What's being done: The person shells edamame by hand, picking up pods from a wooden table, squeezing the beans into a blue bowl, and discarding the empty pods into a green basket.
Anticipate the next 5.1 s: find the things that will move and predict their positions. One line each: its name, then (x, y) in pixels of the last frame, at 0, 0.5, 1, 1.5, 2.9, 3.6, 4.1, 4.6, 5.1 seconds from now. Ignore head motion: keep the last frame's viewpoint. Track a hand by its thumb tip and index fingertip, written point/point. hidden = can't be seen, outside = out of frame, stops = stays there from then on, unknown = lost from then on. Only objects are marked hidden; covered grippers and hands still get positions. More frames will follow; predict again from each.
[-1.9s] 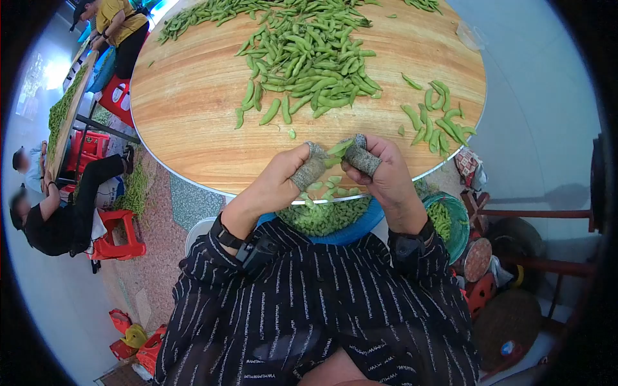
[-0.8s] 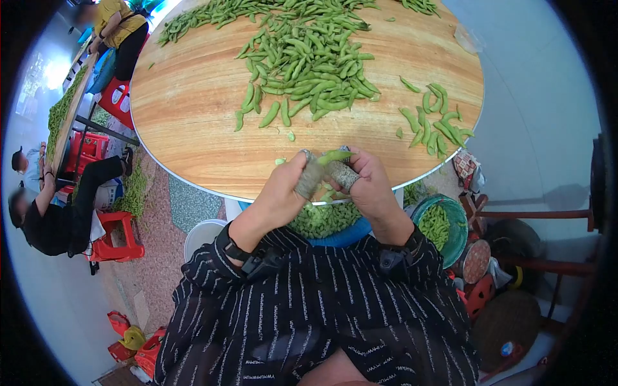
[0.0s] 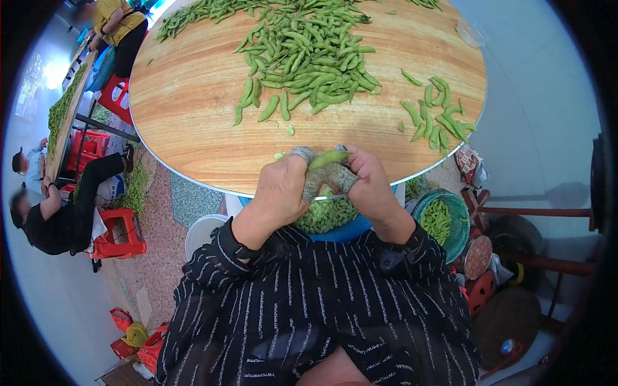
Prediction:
green edamame pod: (328, 157) (321, 162) (326, 163) (324, 158) (403, 109) stops
green edamame pod: (284, 106) (284, 106) (284, 106) (284, 106) hidden (290, 107) (316, 149) (319, 156) (323, 153)
handful of shelled beans: (321, 186) (321, 186) (321, 186) (321, 186) (284, 190) (306, 192) stops
left hand: (320, 174)/(310, 157) (308, 155)/(312, 162) (315, 170)/(313, 176) (300, 168)/(310, 161) (290, 104)/(272, 102) (282, 116)/(279, 107) (308, 146)/(310, 142) (313, 156)/(315, 150) (311, 173)/(308, 153)
right hand: (327, 173)/(319, 164) (329, 174)/(324, 164) (322, 184)/(316, 181) (331, 176)/(330, 167) (311, 206)/(300, 195) (331, 163)/(326, 148) (329, 165)/(325, 166) (323, 168)/(322, 168) (330, 165)/(322, 160)

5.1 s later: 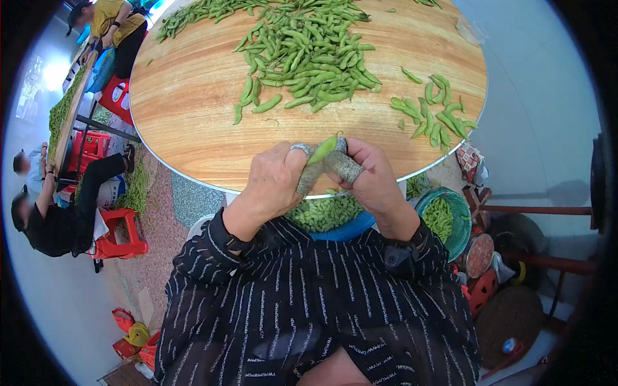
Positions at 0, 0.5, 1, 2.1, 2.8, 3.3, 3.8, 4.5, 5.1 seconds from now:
green edamame pod: (323, 151) (317, 152) (320, 160) (391, 117) stops
green edamame pod: (299, 101) (299, 101) (299, 101) hidden (328, 142) (325, 143) (324, 151) (319, 149) (378, 128)
left hand: (310, 171)/(308, 151) (292, 141)/(315, 161) (314, 159)/(308, 166) (294, 105)/(285, 98) (309, 165)/(310, 149) (316, 169)/(311, 147) (321, 169)/(313, 156) (317, 152)/(319, 145) (319, 170)/(327, 154)
right hand: (329, 163)/(322, 158) (327, 164)/(318, 156) (324, 171)/(319, 168) (388, 141)/(383, 132) (333, 162)/(327, 159) (333, 157)/(326, 149) (333, 167)/(327, 150) (329, 172)/(330, 166) (383, 137)/(381, 131)

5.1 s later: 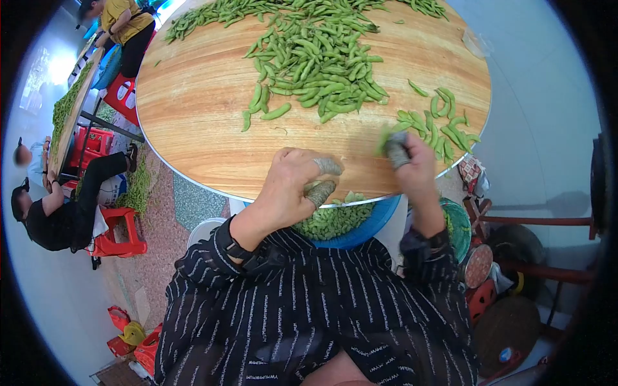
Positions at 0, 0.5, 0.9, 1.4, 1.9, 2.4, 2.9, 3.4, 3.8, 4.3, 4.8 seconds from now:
green edamame pod: (276, 112) (298, 130) (318, 147) (330, 152) (336, 157) (336, 161) (328, 166) (324, 166) (334, 156) (430, 144) hidden
bunch of empty edamame pods: (438, 132) (438, 132) (438, 132) (438, 132) (438, 132) (438, 132) (438, 132) (438, 132) (438, 132) (438, 132) (459, 121)
handful of shelled beans: (321, 195) (321, 195) (321, 195) (321, 195) (321, 195) (321, 195) (321, 195) (321, 195) (321, 195) (332, 193) (361, 196)
left hand: (327, 181)/(335, 165) (276, 105)/(272, 102) (301, 144)/(304, 130) (317, 186)/(314, 160) (327, 181)/(320, 165) (342, 176)/(323, 164) (313, 151)/(328, 163) (320, 159)/(329, 159) (320, 176)/(328, 161) (313, 188)/(314, 170) (348, 196)/(357, 170)
right hand: (390, 150)/(388, 144) (367, 158)/(363, 146) (336, 157)/(327, 142) (342, 171)/(334, 161) (344, 173)/(337, 163) (345, 172)/(339, 159) (339, 177)/(334, 172) (337, 177)/(335, 175) (344, 168)/(342, 164) (445, 152)/(446, 140) (415, 119)/(409, 112)

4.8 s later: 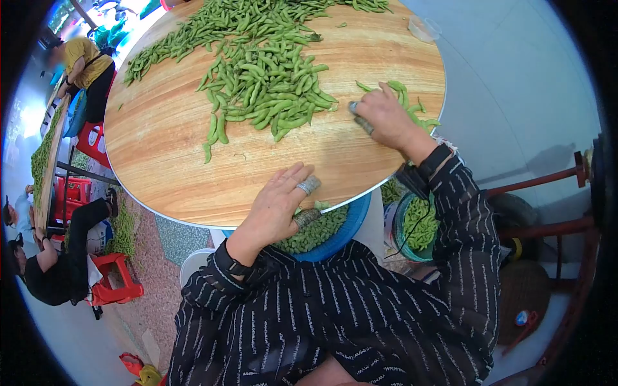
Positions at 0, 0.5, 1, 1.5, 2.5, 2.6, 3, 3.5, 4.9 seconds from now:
bunch of empty edamame pods: (406, 111) (454, 144) hidden hidden hidden hidden hidden hidden hidden
small bunch of empty edamame pods: (394, 91) (394, 91) (387, 87) (466, 142) hidden hidden hidden hidden hidden
heap of edamame pods: (266, 82) (266, 82) (266, 82) (266, 82) (259, 109) (259, 108) (257, 114) (263, 110) (263, 110)
left hand: (312, 207)/(315, 180) (307, 256)/(315, 243) (311, 251)/(315, 240) (269, 241)/(269, 226) (221, 147)/(209, 121) (222, 147)/(214, 129) (215, 156)/(211, 144) (204, 155)/(203, 141) (268, 198)/(256, 191)
right hand: (365, 119)/(358, 113) (450, 144)/(454, 136) (387, 87)/(384, 81) (462, 136)/(465, 131) (267, 83)/(261, 74) (281, 78)/(270, 70) (296, 136)/(280, 125) (322, 247)/(308, 239) (277, 194)/(268, 184)

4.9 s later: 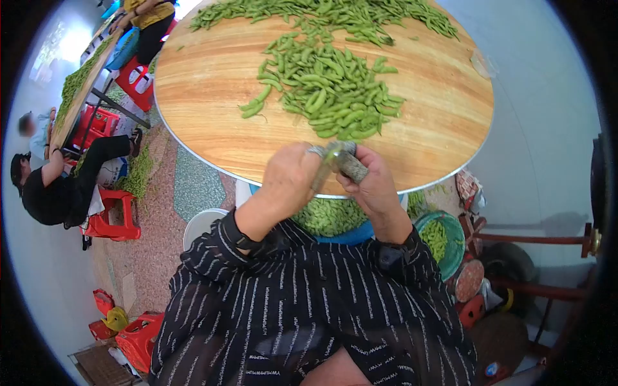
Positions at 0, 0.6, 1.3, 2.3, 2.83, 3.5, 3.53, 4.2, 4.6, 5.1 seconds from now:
left hand: (327, 166)/(318, 157) (324, 176)/(319, 162) (320, 179)/(312, 172) (327, 167)/(322, 158) (325, 155)/(329, 155) (331, 172)/(324, 160) (331, 172)/(325, 160) (326, 173)/(328, 153) (326, 170)/(329, 160) (332, 164)/(329, 157)
right hand: (339, 165)/(333, 153) (343, 169)/(333, 160) (337, 175)/(329, 161) (339, 178)/(340, 172) (337, 180)/(340, 168) (346, 174)/(341, 160) (345, 173)/(341, 160) (339, 176)/(340, 165) (350, 167)/(346, 159) (347, 164)/(341, 153)

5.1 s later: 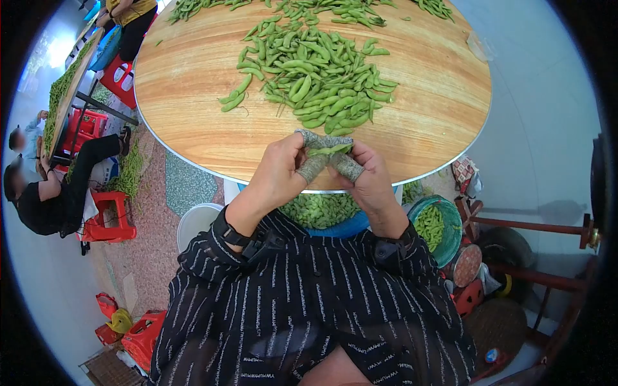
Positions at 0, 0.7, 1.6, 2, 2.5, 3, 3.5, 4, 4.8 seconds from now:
green edamame pod: (330, 150) (328, 153) (414, 124) stops
green edamame pod: (229, 98) (229, 98) (229, 98) (232, 99) (307, 143) (317, 145) (323, 151) (320, 154) (317, 156)
left hand: (319, 158)/(316, 150) (312, 156)/(324, 143) (250, 124)/(249, 112) (223, 117)/(226, 105) (300, 154)/(299, 150) (308, 161)/(308, 152) (321, 176)/(316, 163) (322, 156)/(315, 158) (315, 163)/(318, 158)
right hand: (336, 158)/(329, 145) (331, 163)/(327, 149) (438, 132)/(439, 122) (377, 154)/(373, 141) (318, 163)/(312, 155) (318, 158)/(314, 149) (329, 164)/(324, 152) (327, 168)/(321, 162) (329, 173)/(327, 167)

